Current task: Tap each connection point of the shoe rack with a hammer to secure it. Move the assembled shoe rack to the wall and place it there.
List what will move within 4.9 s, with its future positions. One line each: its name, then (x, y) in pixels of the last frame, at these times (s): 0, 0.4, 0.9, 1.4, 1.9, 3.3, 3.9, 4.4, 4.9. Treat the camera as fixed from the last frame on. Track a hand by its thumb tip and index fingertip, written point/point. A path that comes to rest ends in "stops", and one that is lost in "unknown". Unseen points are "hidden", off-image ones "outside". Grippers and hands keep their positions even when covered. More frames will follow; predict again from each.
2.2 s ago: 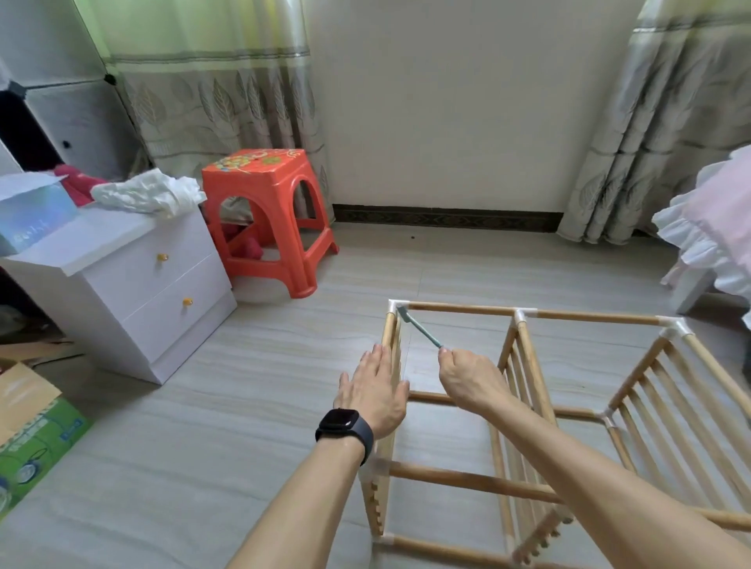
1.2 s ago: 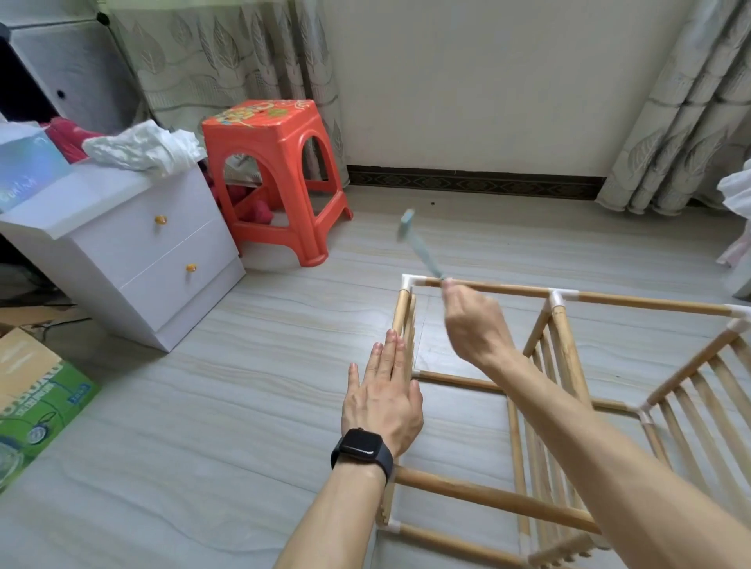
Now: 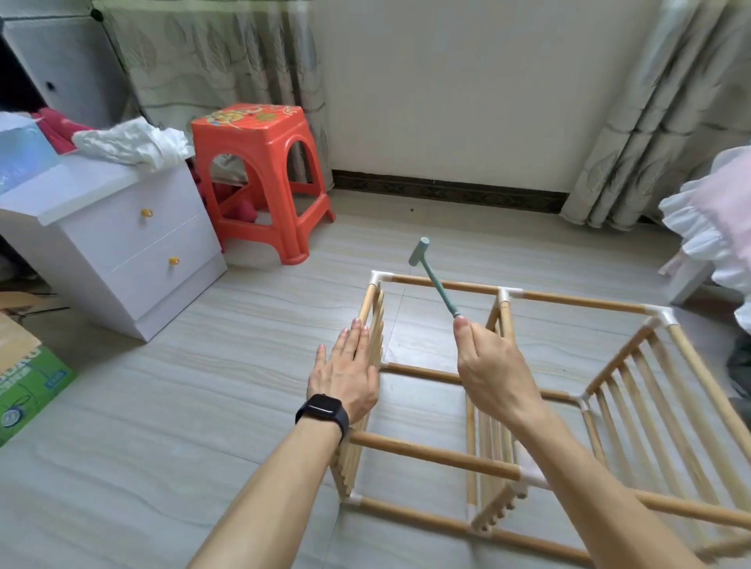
small green hammer: (435, 279) outside outside outside outside outside stops
wooden slatted shoe rack: (510, 422) (510, 422) (510, 422) (510, 422) (510, 422) (555, 416) (510, 415) (434, 388) (427, 390)
left hand: (371, 363)/(363, 322) (532, 407)/(524, 355) (688, 529)/(665, 461) (697, 546)/(659, 463) (695, 548)/(658, 465) (623, 449)/(630, 409) (653, 275)/(545, 232) (323, 264)/(316, 234) (230, 341)/(272, 325)
right hand: (471, 318)/(461, 344) outside outside outside outside outside (705, 417)/(712, 293) (723, 438)/(642, 422) (619, 445)/(577, 445)

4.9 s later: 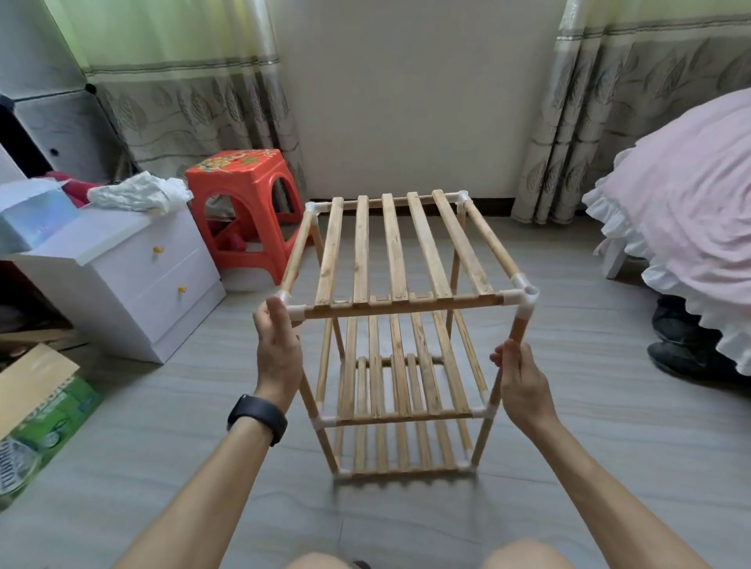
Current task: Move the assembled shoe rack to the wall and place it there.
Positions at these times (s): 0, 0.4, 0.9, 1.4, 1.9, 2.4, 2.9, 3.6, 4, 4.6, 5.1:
wooden slatted shoe rack: (399, 346) (401, 341) (407, 324) (426, 331) (427, 331) (431, 299) (436, 276) (438, 316) (467, 327) (451, 351) (442, 348)
left hand: (272, 297)/(289, 297) (320, 415)/(320, 404) (318, 317)/(327, 318) (351, 290)/(358, 296) (354, 312)/(350, 327) (331, 328)/(350, 346) (362, 180)/(358, 184) (333, 251)/(330, 273) (358, 257)/(356, 257) (311, 370)/(307, 384) (302, 357)/(306, 363)
right hand: (510, 341)/(494, 353) (482, 413)/(479, 405) (499, 317)/(491, 315) (503, 296)/(493, 309) (506, 327)/(506, 342) (540, 341)/(528, 364) (539, 197)/(545, 204) (570, 273)/(577, 280) (619, 288)/(620, 292) (584, 427)/(585, 473) (582, 444)/(574, 476)

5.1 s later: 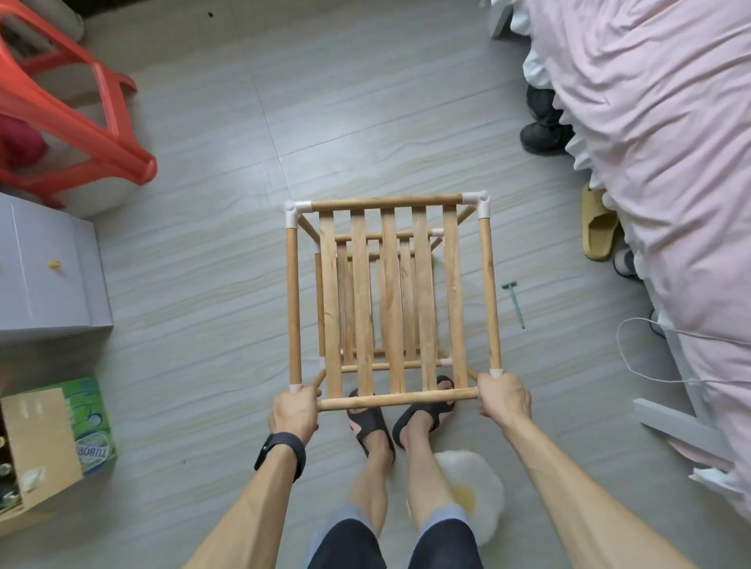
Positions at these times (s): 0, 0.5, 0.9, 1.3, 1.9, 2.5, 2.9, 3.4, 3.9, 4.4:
wooden slatted shoe rack: (387, 305) (430, 303) (585, 351) (720, 492) outside outside outside outside outside outside
left hand: (313, 390)/(320, 396) (343, 371)/(347, 393) (470, 363)/(469, 388) (631, 414)/(609, 425) (700, 526)/(664, 504) outside outside outside outside outside
right hand: (482, 376)/(478, 385) (516, 372)/(507, 391) (628, 480)/(611, 494) outside outside outside outside outside outside outside

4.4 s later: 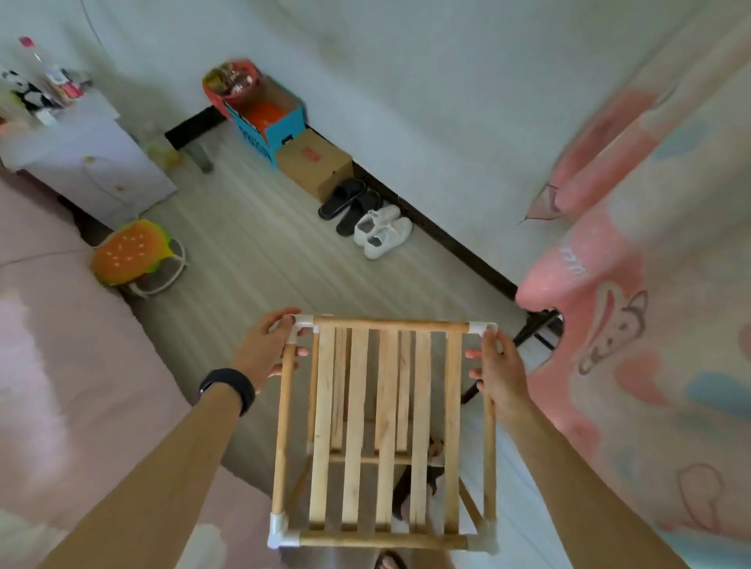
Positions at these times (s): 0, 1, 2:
wooden slatted shoe rack: (381, 422) (445, 232) (464, 200)
left hand: (290, 318)/(302, 313) (446, 161)/(448, 161) (413, 210)/(417, 189)
right hand: (493, 326)/(485, 327) (528, 232)/(532, 239) (455, 236)/(503, 251)

